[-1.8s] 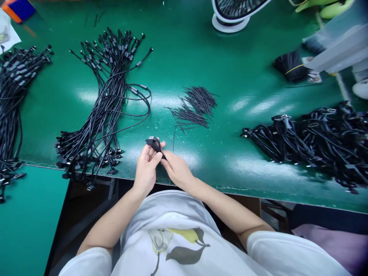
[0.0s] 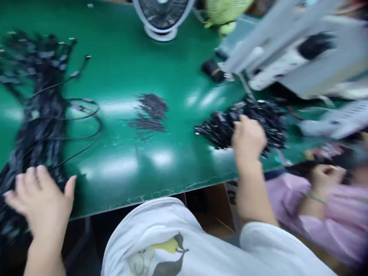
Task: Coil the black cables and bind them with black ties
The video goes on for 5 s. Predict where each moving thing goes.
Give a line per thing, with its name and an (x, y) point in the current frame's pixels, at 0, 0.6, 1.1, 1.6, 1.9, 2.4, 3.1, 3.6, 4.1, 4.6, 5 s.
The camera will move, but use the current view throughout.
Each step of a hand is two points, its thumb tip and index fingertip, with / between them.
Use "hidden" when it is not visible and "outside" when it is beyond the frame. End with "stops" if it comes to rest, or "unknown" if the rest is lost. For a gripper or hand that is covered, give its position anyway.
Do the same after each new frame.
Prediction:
black cable: hidden hidden hidden (13, 120) outside outside (31, 144) (80, 174) (44, 179) (48, 177) (82, 187)
left hand: (73, 183)/(42, 165) (13, 164)/(17, 158) (18, 169)/(26, 157) outside outside outside outside (82, 194)/(99, 191) outside/(3, 220) (30, 191)/(48, 192) (73, 196)/(92, 197)
right hand: (230, 126)/(228, 117) (126, 154)/(125, 148) (40, 145)/(1, 140) (32, 89)/(36, 87) unknown

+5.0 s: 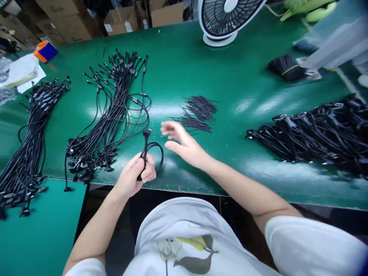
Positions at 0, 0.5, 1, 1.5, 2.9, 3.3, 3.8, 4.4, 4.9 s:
black cable: (149, 155) (162, 163) (165, 170) (173, 170) (160, 154) (164, 155) (169, 166) (170, 169) (160, 157)
black twist tie: hidden hidden hidden hidden (205, 125) (162, 163) (166, 169) (166, 172) (161, 157)
left hand: (145, 158)/(153, 165) (174, 176)/(165, 173) (173, 176)/(176, 185) (175, 170)/(179, 177) (165, 157)/(168, 159) (168, 160)/(169, 153) (170, 172)/(174, 172) (167, 176)/(173, 172) (160, 156)/(162, 161)
right hand: (161, 146)/(159, 149) (163, 150)/(157, 155) (158, 147)/(155, 153) (167, 145)/(168, 149) (208, 123)/(207, 124) (169, 165)/(169, 167) (169, 180)/(168, 176) (169, 176)/(174, 174) (165, 161)/(167, 164)

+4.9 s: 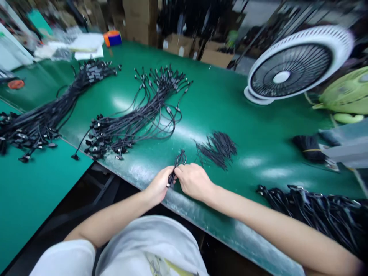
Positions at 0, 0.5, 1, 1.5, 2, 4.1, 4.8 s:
black cable: (176, 168) (176, 172) (178, 166) (177, 163) (175, 166) (340, 217) hidden
black cable: hidden hidden hidden hidden hidden (149, 122) (165, 109)
left hand: (178, 167)/(177, 172) (170, 175)/(179, 179) (179, 176)/(177, 186) (178, 168)/(176, 177) (164, 153)/(163, 161) (126, 139)/(130, 135) (77, 151)/(79, 160)
right hand: (178, 174)/(178, 177) (179, 172)/(180, 181) (183, 173)/(183, 183) (176, 175)/(177, 169) (182, 178)/(176, 163) (309, 201)/(326, 192) (231, 89)/(227, 88)

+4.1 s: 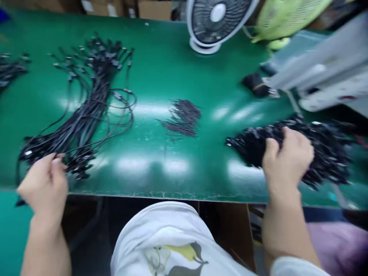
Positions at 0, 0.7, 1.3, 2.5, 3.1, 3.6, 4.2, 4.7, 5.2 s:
black cable: (86, 126) (73, 109) (131, 169) (145, 176) (150, 184) (158, 183) (154, 166) (151, 165) (148, 165)
left hand: (60, 164)/(67, 154) outside (102, 183)/(112, 190) (153, 186)/(151, 187) (155, 188)/(160, 198) (163, 184)/(162, 190) (155, 170)/(156, 176) (154, 170)/(157, 175) (151, 170)/(154, 176)
right hand: (258, 136)/(268, 123) (145, 46)/(148, 46) (168, 147)/(168, 140) (144, 170)/(145, 177) (146, 155)/(142, 164) (151, 157)/(153, 162) (186, 131)/(185, 130) (180, 132)/(180, 131) (160, 159)/(151, 153)

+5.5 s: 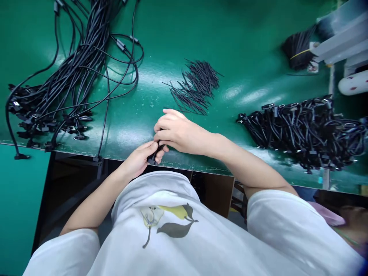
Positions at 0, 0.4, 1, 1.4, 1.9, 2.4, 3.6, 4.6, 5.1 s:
black cable: (157, 148) (157, 150) (160, 148) (162, 153) (164, 158) (165, 168) (164, 151) (161, 153) (149, 131)
left hand: (162, 142)/(166, 149) (159, 143)/(167, 151) (163, 159)/(167, 159) (159, 161)/(158, 158) (161, 157)/(157, 160) (163, 171)/(164, 172) (162, 154)/(160, 163) (164, 150)/(161, 160) (152, 133)/(152, 144)
right hand: (159, 140)/(157, 142) (160, 140)/(158, 142) (160, 156)/(159, 145) (163, 155)/(163, 148) (165, 162)/(164, 149) (168, 173)/(161, 158) (162, 152)/(168, 152) (164, 150)/(166, 150) (200, 99)/(196, 100)

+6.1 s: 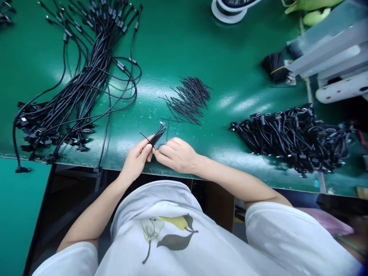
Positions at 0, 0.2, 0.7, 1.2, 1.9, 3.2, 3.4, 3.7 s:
black cable: (154, 140) (156, 150) (156, 156) (151, 147) (155, 136) (154, 151) (158, 152) (155, 149)
black twist tie: (149, 142) (151, 152) (150, 147) (150, 143) (156, 141) (158, 153) (162, 153) (159, 150)
left hand: (154, 145)/(158, 139) (151, 152)/(156, 155) (159, 158)/(150, 165) (153, 140)/(154, 139) (155, 155)/(161, 158) (154, 159)/(151, 143) (159, 171)/(156, 146) (149, 140)/(154, 139)
right hand: (156, 156)/(158, 156) (152, 157)/(154, 156) (153, 161)/(157, 158) (152, 147)/(154, 147) (154, 145)/(158, 151) (154, 162)/(155, 163) (161, 160)/(158, 165) (159, 154)/(152, 149)

